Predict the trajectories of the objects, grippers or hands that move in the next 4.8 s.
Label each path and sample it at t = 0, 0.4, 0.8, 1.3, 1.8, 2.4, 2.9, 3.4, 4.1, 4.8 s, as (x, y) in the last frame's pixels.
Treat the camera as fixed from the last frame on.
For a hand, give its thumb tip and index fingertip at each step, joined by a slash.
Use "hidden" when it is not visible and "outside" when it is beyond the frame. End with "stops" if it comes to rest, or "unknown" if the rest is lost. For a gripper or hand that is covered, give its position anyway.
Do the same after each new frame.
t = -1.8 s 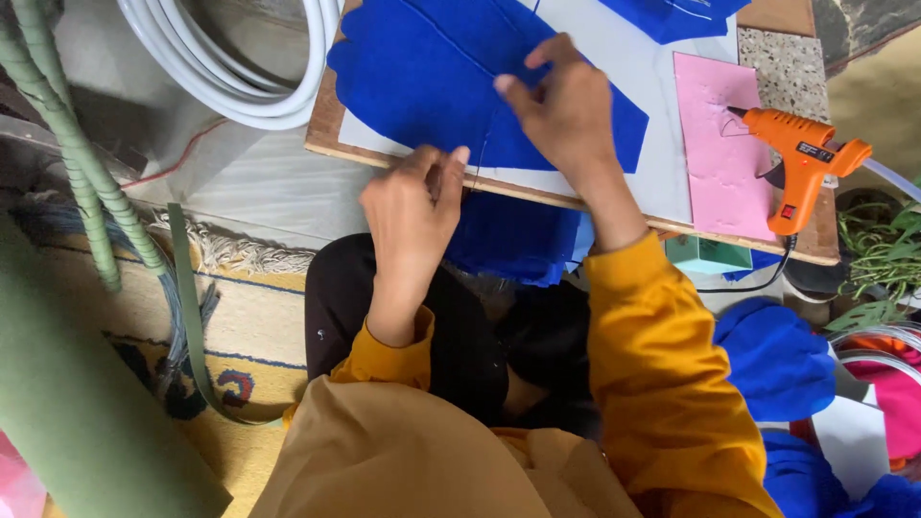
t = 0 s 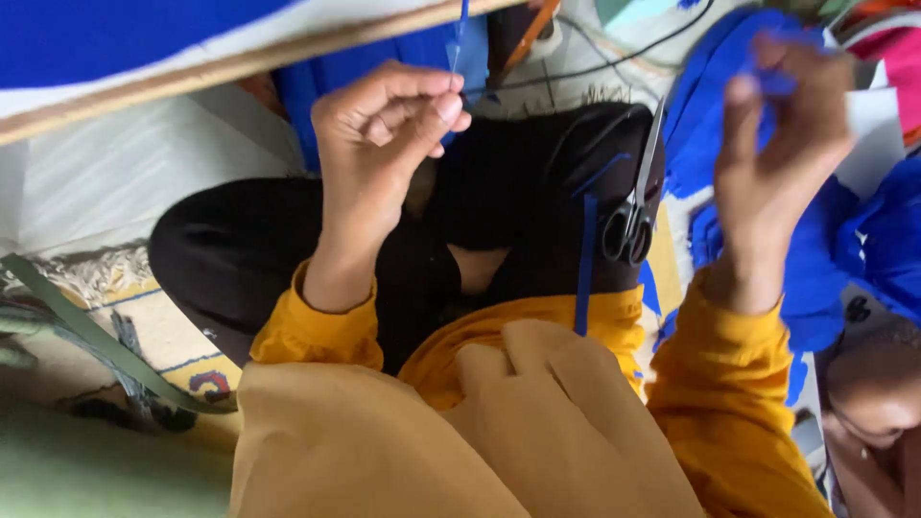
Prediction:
blue-wrapped thin wire: (463, 14) outside outside outside outside outside outside outside outside outside
orange hot glue gun: hidden hidden outside (626, 82) (616, 82) (607, 104) (620, 103) (610, 98) (603, 102) (601, 102)
left hand: (458, 101)/(455, 90) (401, 77)/(403, 60) (393, 75)/(394, 54) (410, 113)/(412, 75) (419, 115)/(421, 80) (422, 117)/(421, 78) (416, 110)/(422, 87) (422, 119)/(428, 101) stops

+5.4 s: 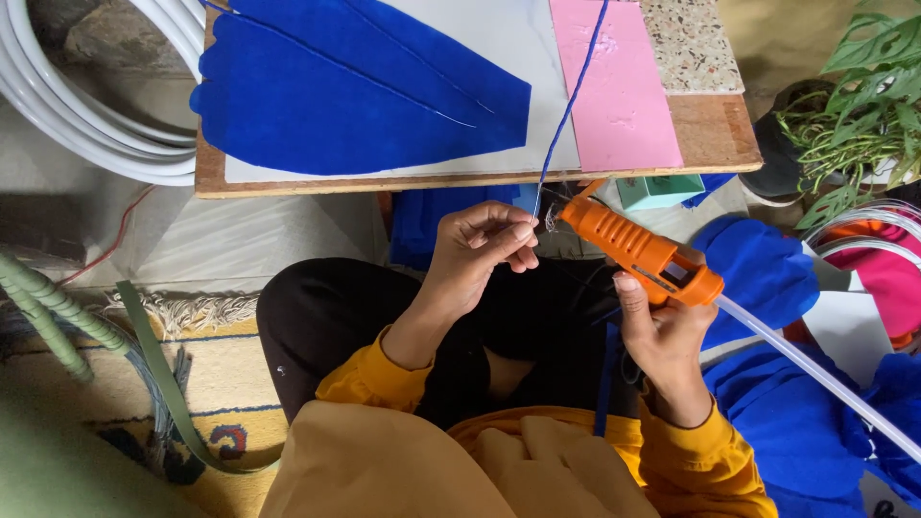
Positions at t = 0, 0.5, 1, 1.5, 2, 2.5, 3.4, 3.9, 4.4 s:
blue-wrapped thin wire: (584, 69) (583, 67) (552, 65) (520, 81) (531, 135) (542, 185) (580, 119) (612, 118) (617, 119)
orange hot glue gun: (638, 250) (637, 251) (690, 183) (665, 67) hidden hidden (680, 98) stops
narrow blue fabric strip: (606, 380) (606, 380) (606, 380) (606, 380) (606, 380) (606, 380) (586, 199) (567, 205) (570, 212)
left hand: (526, 230)/(530, 219) (529, 231)/(532, 223) (515, 219)/(523, 211) (502, 211)/(507, 209) (507, 203)/(477, 225) (531, 216)/(535, 214) (536, 232)/(535, 206) (545, 240)/(547, 200) (546, 243)/(552, 209)
right hand: (627, 272)/(647, 258) (625, 267)/(647, 253) (670, 205)/(651, 205) (658, 95)/(669, 107) (666, 283)/(652, 282) (599, 347)/(616, 341) (592, 204)/(586, 203) (578, 208)/(567, 206) (580, 214)/(569, 210)

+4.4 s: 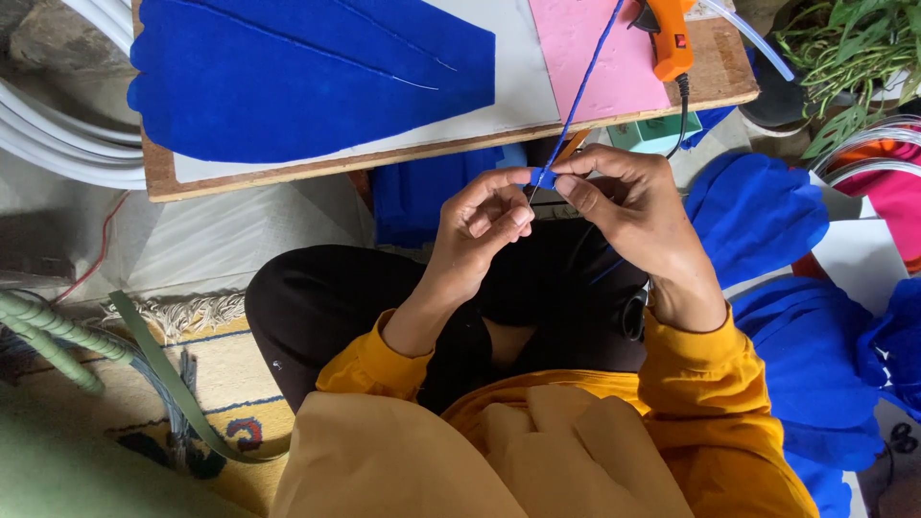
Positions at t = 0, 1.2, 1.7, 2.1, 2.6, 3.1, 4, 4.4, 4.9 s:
blue-wrapped thin wire: (591, 66) (509, 83) (502, 105) (521, 100) (507, 99) (510, 100) (497, 98) (488, 99) (531, 94)
narrow blue fabric strip: (547, 178) (538, 225) (511, 242) (518, 238) (511, 238) (521, 234) (510, 227) (511, 225) (516, 218)
left hand: (528, 214)/(531, 175) (504, 196)/(513, 178) (506, 201)/(509, 192) (514, 207)/(517, 201) (511, 204)/(514, 200) (513, 205)/(517, 198) (508, 207)/(507, 199) (505, 202)/(499, 192) (510, 203)/(520, 197)
right hand: (560, 179)/(547, 175) (518, 218)/(520, 220) (516, 233)/(504, 231) (513, 232)/(512, 236) (514, 224)/(508, 234) (505, 237)/(501, 235) (511, 225)/(502, 227) (516, 217)/(510, 221) (509, 214)/(508, 215)

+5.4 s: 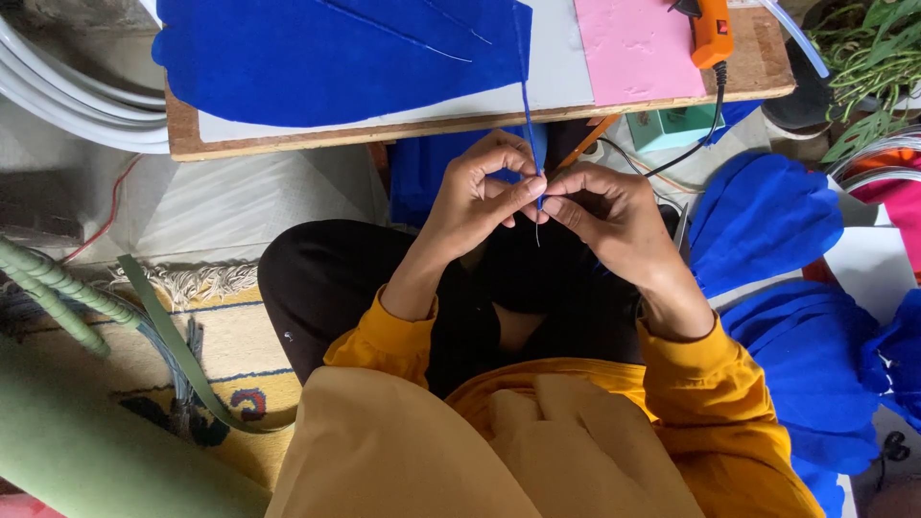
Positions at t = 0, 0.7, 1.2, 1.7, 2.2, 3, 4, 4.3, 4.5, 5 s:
blue-wrapped thin wire: (524, 79) (562, 81) (547, 84) (528, 87) (580, 94) (551, 97) (566, 105) (535, 102) (550, 104) (569, 107)
narrow blue fabric strip: (544, 201) (585, 262) (576, 204) (544, 200) (549, 194) (574, 205) (583, 258) (552, 199) stops
left hand: (539, 184)/(540, 180) (538, 180)/(545, 180) (542, 172)/(544, 167) (539, 179)/(542, 178) (546, 180)/(554, 175) (551, 180)/(554, 185) (552, 190)/(561, 185) (547, 184)/(547, 177) (550, 181)/(542, 174) (552, 189)/(555, 181)

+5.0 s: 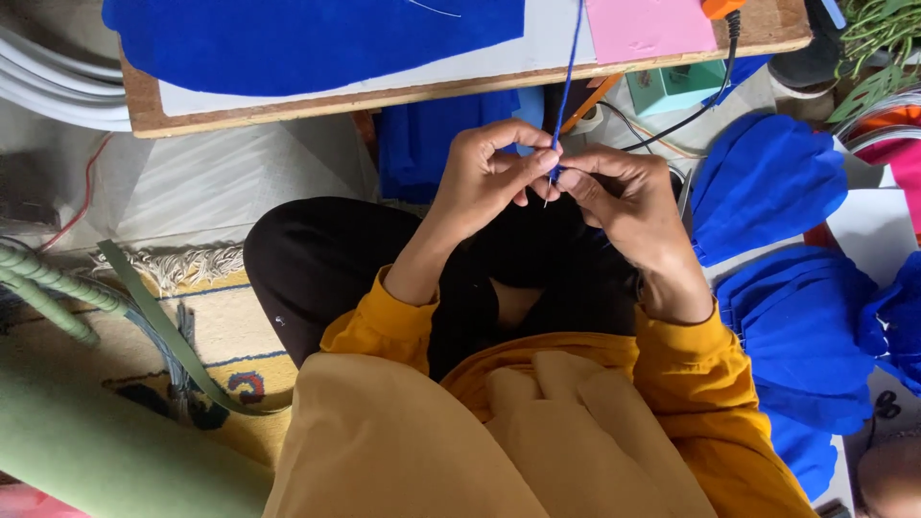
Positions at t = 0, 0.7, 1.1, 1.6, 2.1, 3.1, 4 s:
blue-wrapped thin wire: (571, 65) (564, 49) outside (456, 9) (516, 94) (596, 106) (605, 115)
black-handled scissors: (685, 199) (685, 199) (685, 199) (685, 199) (685, 199) (673, 274) (692, 273)
narrow blue fabric strip: (557, 174) (559, 160) (559, 121) (535, 113) (553, 138) (632, 207) (571, 169)
left hand: (553, 159)/(557, 150) (552, 146)/(550, 135) (510, 114)/(501, 115) (494, 110)/(488, 111) (531, 130)/(523, 130) (612, 197)/(608, 188) (621, 211)/(618, 202)
right hand: (555, 168)/(545, 167) (559, 162)/(560, 165) (767, 14)/(758, 17) outside (727, 186)/(718, 186) (602, 373)/(636, 279) (640, 302)/(674, 270)

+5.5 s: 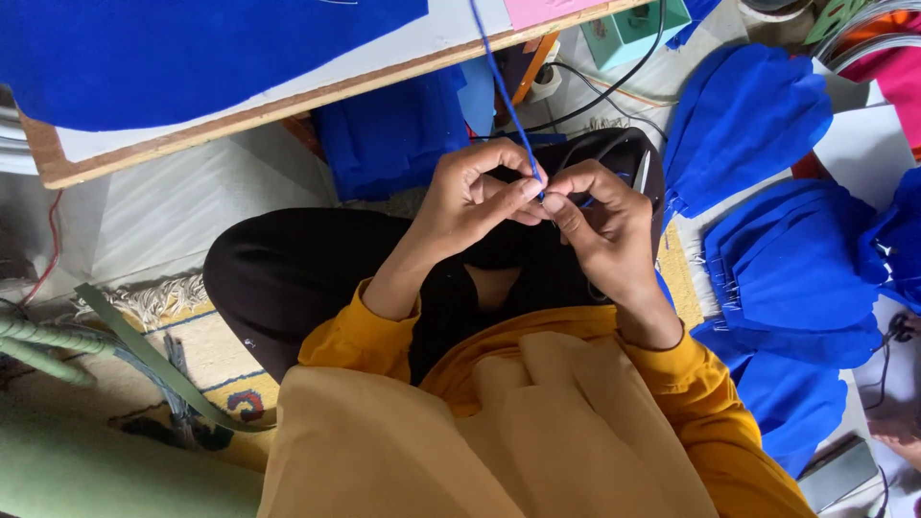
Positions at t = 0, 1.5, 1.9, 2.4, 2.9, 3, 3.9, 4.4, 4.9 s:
blue-wrapped thin wire: (495, 72) (144, 29) (103, 27) (100, 53) (122, 78) (120, 78) (130, 83) (131, 80) (141, 83)
orange hot glue gun: hidden outside outside (668, 8) (569, 114) (561, 120) (557, 131) (571, 123) (548, 142)
left hand: (536, 186)/(537, 179) (399, 113)/(397, 120) (381, 107)/(381, 115) (325, 102)/(328, 118) (339, 102)/(340, 103) (340, 98)/(338, 101) (355, 100)/(348, 104) (345, 99)/(345, 99) (359, 112)/(362, 109)
right hand: (550, 191)/(549, 194) outside outside (634, 81)/(622, 44) (529, 152)/(529, 177) (529, 154)/(531, 169) (548, 173)/(559, 158) (542, 156)/(532, 168) (533, 181)/(548, 197)

